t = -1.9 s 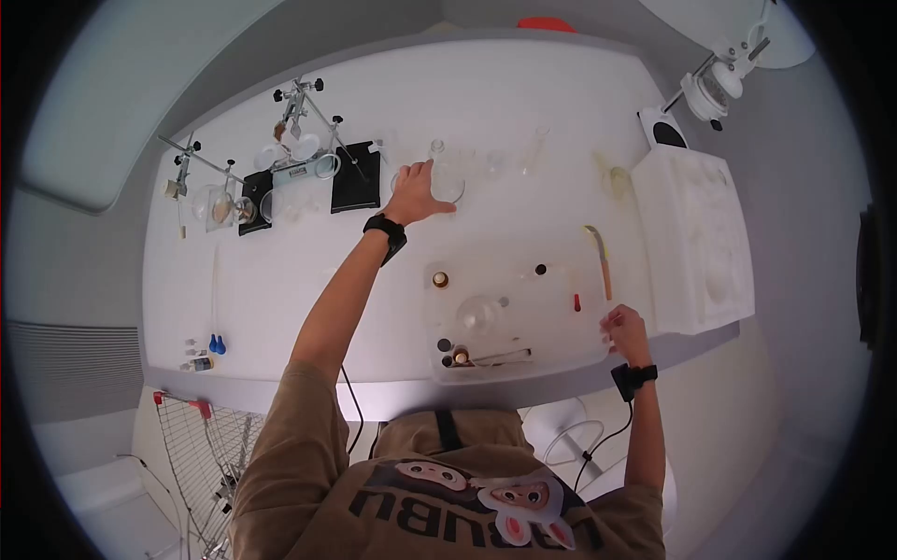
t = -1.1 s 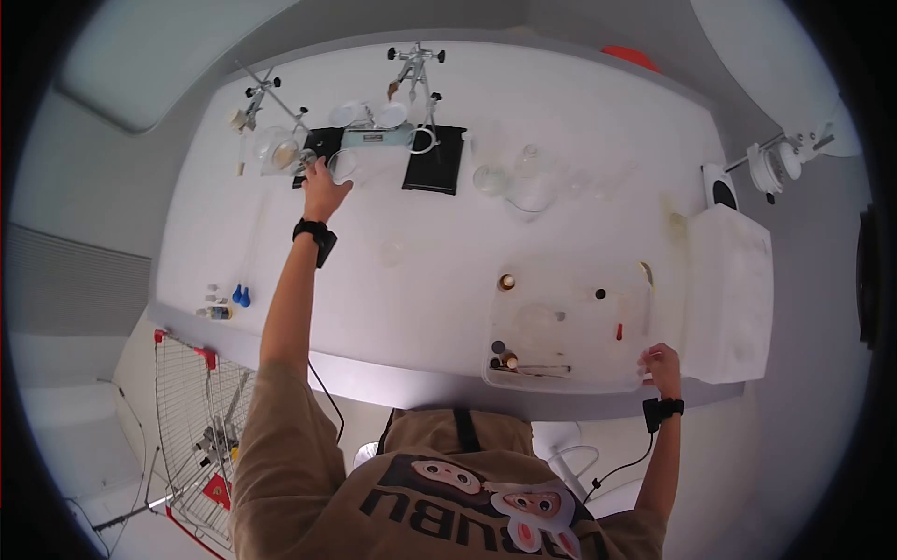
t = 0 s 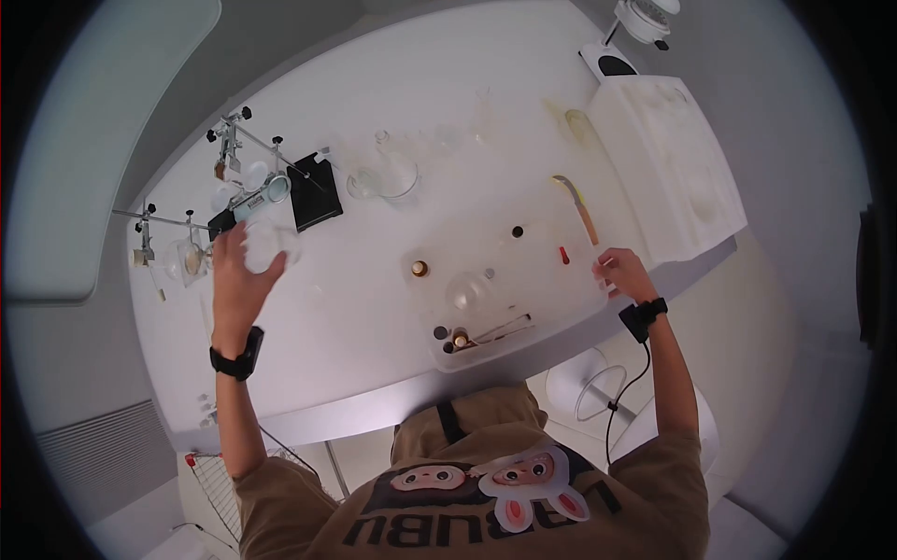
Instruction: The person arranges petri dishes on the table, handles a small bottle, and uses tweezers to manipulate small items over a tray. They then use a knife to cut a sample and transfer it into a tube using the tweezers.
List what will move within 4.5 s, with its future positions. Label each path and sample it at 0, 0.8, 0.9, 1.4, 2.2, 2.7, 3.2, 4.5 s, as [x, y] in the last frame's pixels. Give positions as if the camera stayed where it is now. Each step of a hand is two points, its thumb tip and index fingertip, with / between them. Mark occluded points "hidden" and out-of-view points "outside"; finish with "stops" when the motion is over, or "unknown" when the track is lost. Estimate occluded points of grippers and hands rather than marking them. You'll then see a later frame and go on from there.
clear glass flask: [268, 242] [428, 160] [427, 159] [425, 157] [436, 155] [446, 161] stops
small clear beaker: hidden hidden hidden hidden hidden [301, 225] [275, 242] [289, 242]
left hand: [280, 256]/[245, 221] [466, 179]/[440, 158] [460, 179]/[434, 161] [455, 177]/[430, 153] [469, 168]/[446, 143] [393, 235]/[390, 232] [282, 249]/[266, 240] [290, 242]/[270, 235]

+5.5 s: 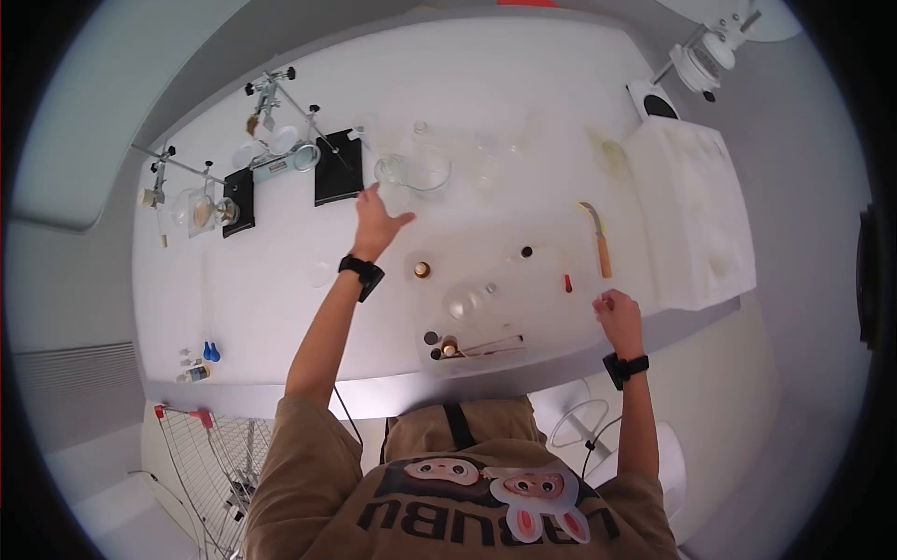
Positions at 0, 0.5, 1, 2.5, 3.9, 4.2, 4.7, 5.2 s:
small clear petri dish: hidden hidden [462, 302] [300, 308] [291, 283] stops
left hand: [406, 215]/[376, 184] [468, 314]/[463, 285] [469, 324]/[462, 290] [315, 315]/[289, 297] [299, 292]/[284, 276] [302, 289]/[283, 277] [291, 282]/[283, 278] [281, 280]/[280, 279]

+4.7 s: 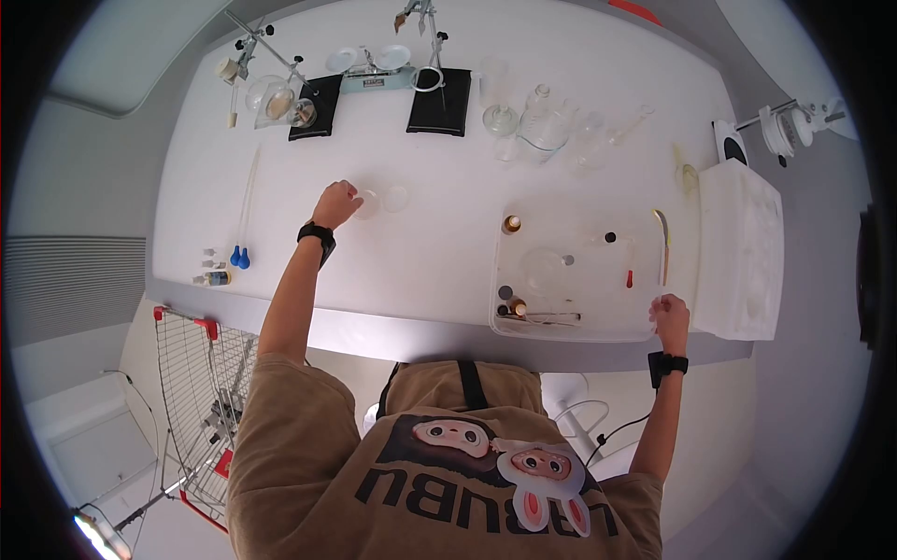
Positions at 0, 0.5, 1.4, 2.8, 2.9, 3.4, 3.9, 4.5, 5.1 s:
small clear petri dish: hidden [363, 201] [421, 193] stops
large clear petri dish: [542, 269] [542, 269] [542, 269] [550, 270] [558, 266] [393, 238] [397, 241] [366, 272] [363, 293]
large clear petri dish: hidden hidden hidden [556, 275] [566, 272] [396, 243] [398, 245] [367, 275] [363, 295]
left hand: [361, 201]/[352, 195] [352, 196]/[350, 195] [413, 188]/[411, 185] [550, 295]/[561, 246] [560, 294]/[569, 235] [415, 261]/[384, 214] [416, 262]/[386, 232] [385, 288]/[353, 260] [379, 309]/[346, 278]

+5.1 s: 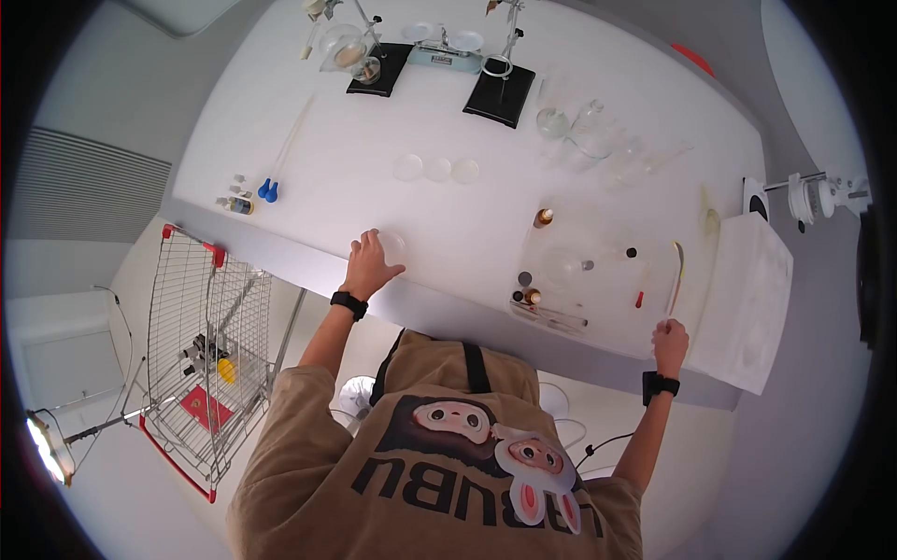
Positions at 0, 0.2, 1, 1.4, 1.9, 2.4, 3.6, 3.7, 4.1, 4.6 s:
large clear petri dish: [385, 251] [385, 252] [378, 250] [378, 249] [379, 245] [415, 203] [410, 209] stops
left hand: [397, 269]/[373, 231] [399, 271]/[374, 232] [391, 268]/[366, 236] [390, 269]/[372, 232] [392, 261]/[366, 226] [428, 219]/[396, 184] [382, 260]/[335, 239] [367, 266]/[324, 250] [361, 278]/[320, 260] [357, 284]/[322, 261]
right hand: [663, 326]/[661, 331] [663, 328]/[661, 330] [661, 326]/[661, 329] [661, 326]/[662, 330] [663, 326]/[662, 329] [662, 325]/[661, 328] [565, 268]/[564, 261] [566, 266]/[564, 260] [557, 273]/[556, 274] [561, 282]/[558, 265]

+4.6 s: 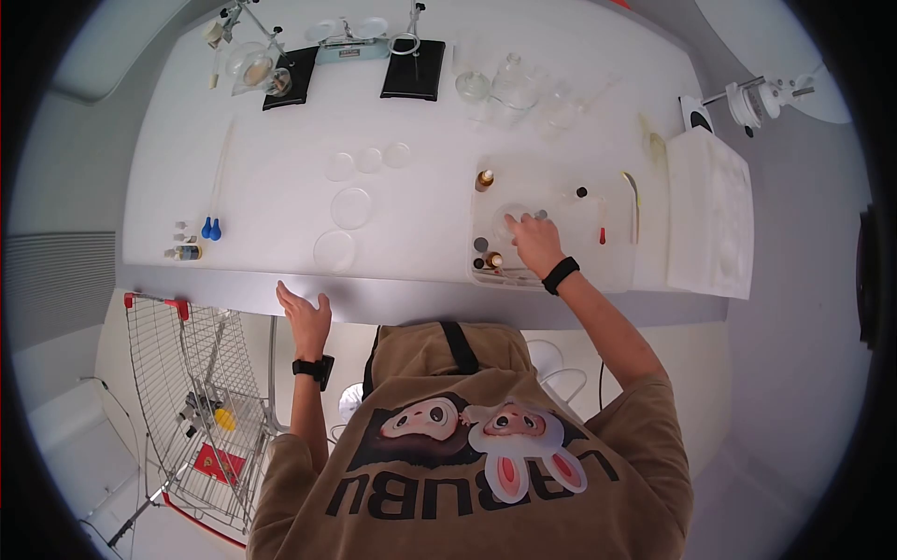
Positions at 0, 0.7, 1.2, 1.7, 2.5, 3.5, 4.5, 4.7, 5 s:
small clear petri dish: [513, 221] [514, 222] [515, 220] [393, 195] [410, 181] [396, 177] stops
left hand: [319, 296]/[279, 283] [321, 301]/[285, 285] [321, 302]/[286, 286] [358, 245]/[312, 217] [358, 205]/[324, 176] [351, 172]/[356, 165] [323, 170]/[323, 153] [281, 213]/[276, 200] [284, 241]/[269, 230]
right hand: [519, 238]/[511, 222] [527, 241]/[523, 239] [523, 238]/[523, 232] [397, 207]/[398, 203] [410, 194]/[410, 190] [402, 169]/[401, 166] [449, 146]/[447, 152] [543, 220]/[546, 220] [515, 273]/[518, 270]

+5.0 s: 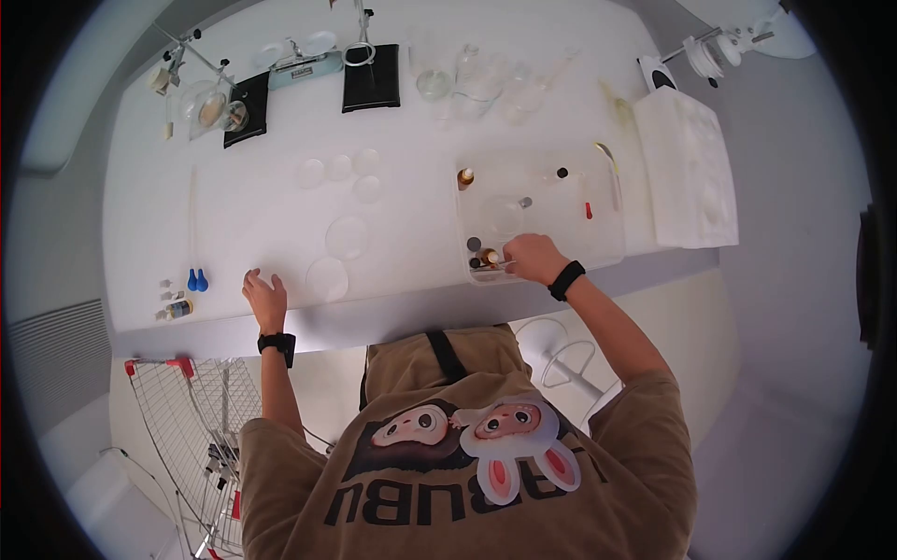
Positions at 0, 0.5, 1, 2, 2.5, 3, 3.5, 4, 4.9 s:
small clear petri dish: hidden hidden [523, 263] [338, 196] stops
small clear petri dish: hidden hidden hidden hidden hidden [502, 218] [497, 215] [495, 192] [386, 164]
left hand: [273, 278]/[256, 271] [281, 279]/[259, 271] [294, 290]/[256, 274] stops
right hand: [512, 266]/[514, 262] [515, 267]/[514, 266] [528, 266]/[535, 267] [346, 204]/[347, 207] [342, 193]/[347, 196] [517, 227]/[505, 223] [519, 244]/[496, 231] [525, 234]/[493, 209] [403, 181]/[396, 179]

